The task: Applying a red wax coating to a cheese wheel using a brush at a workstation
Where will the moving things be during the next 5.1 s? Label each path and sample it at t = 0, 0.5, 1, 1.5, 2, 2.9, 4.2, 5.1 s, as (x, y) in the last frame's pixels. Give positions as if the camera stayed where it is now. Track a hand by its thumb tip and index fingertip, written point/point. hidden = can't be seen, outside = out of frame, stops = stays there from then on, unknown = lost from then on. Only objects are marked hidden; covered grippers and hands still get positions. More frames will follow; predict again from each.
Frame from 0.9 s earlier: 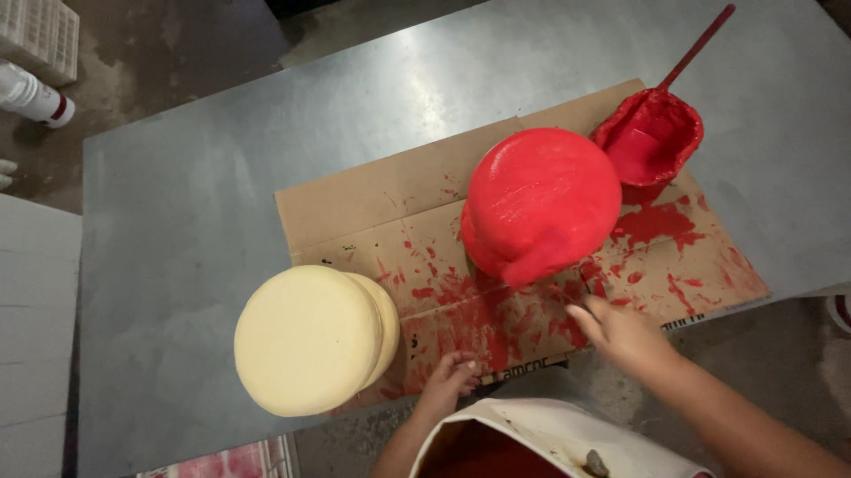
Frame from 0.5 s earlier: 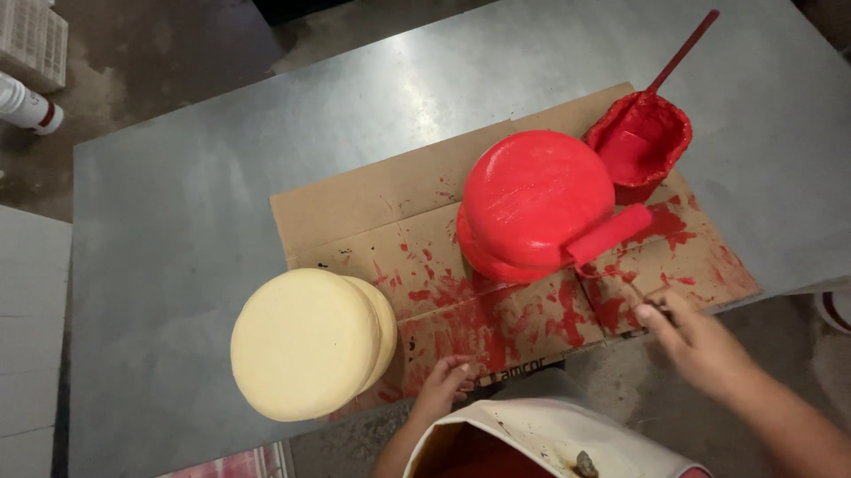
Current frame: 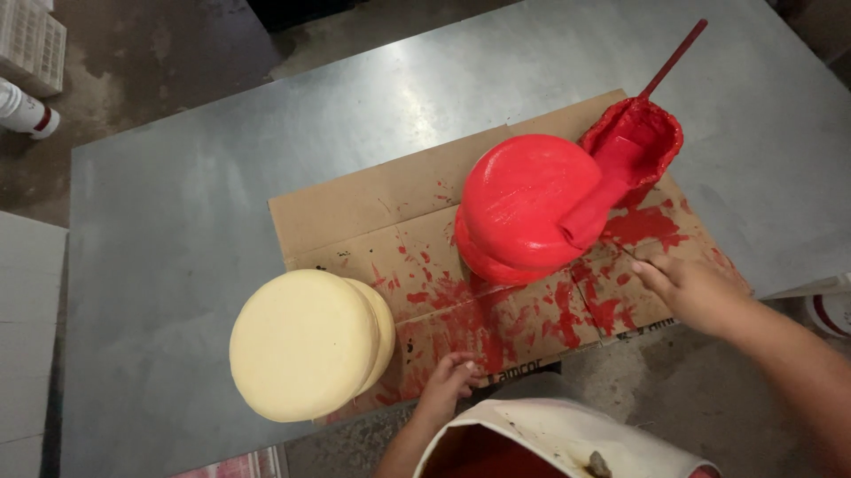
small paint roller coated in red wax: (592, 215) (536, 175) (640, 228) (609, 152) (572, 271) (539, 250) (599, 189) (600, 164)
left hand: (471, 365)/(472, 359) (481, 367)/(482, 363) (469, 363)/(469, 359) (470, 370)/(472, 365) (463, 370)/(465, 364) (487, 362)/(486, 357) (530, 340)/(521, 343) (539, 346)/(523, 349)
right hand: (635, 270)/(644, 284) (574, 191)/(597, 211) (661, 296)/(649, 303) (628, 193)/(626, 227) (613, 315)/(630, 353) (601, 248)/(619, 279) (648, 243)/(644, 234) (637, 208)/(636, 233)

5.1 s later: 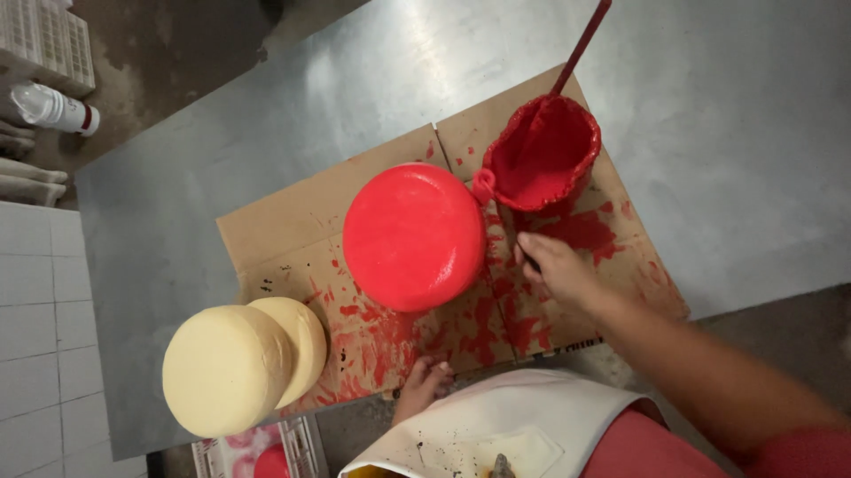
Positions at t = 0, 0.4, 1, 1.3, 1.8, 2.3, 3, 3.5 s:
small paint roller coated in red wax: (484, 187) (491, 219) (464, 208) (379, 225) (453, 219) (459, 169) (553, 174) (550, 189)
left hand: (444, 363)/(439, 360) (441, 365)/(442, 362) (440, 374)/(444, 370) (450, 364)/(451, 358) (439, 374)/(444, 370) (446, 374)/(449, 369) (458, 368)/(462, 363) (460, 368)/(464, 363)
right hand: (523, 236)/(522, 263) (542, 264)/(558, 288) (530, 231)/(554, 226) (419, 235)/(462, 240) (516, 232)/(547, 227) (515, 191)/(531, 228) (595, 220)/(596, 251) (583, 230)/(578, 259)

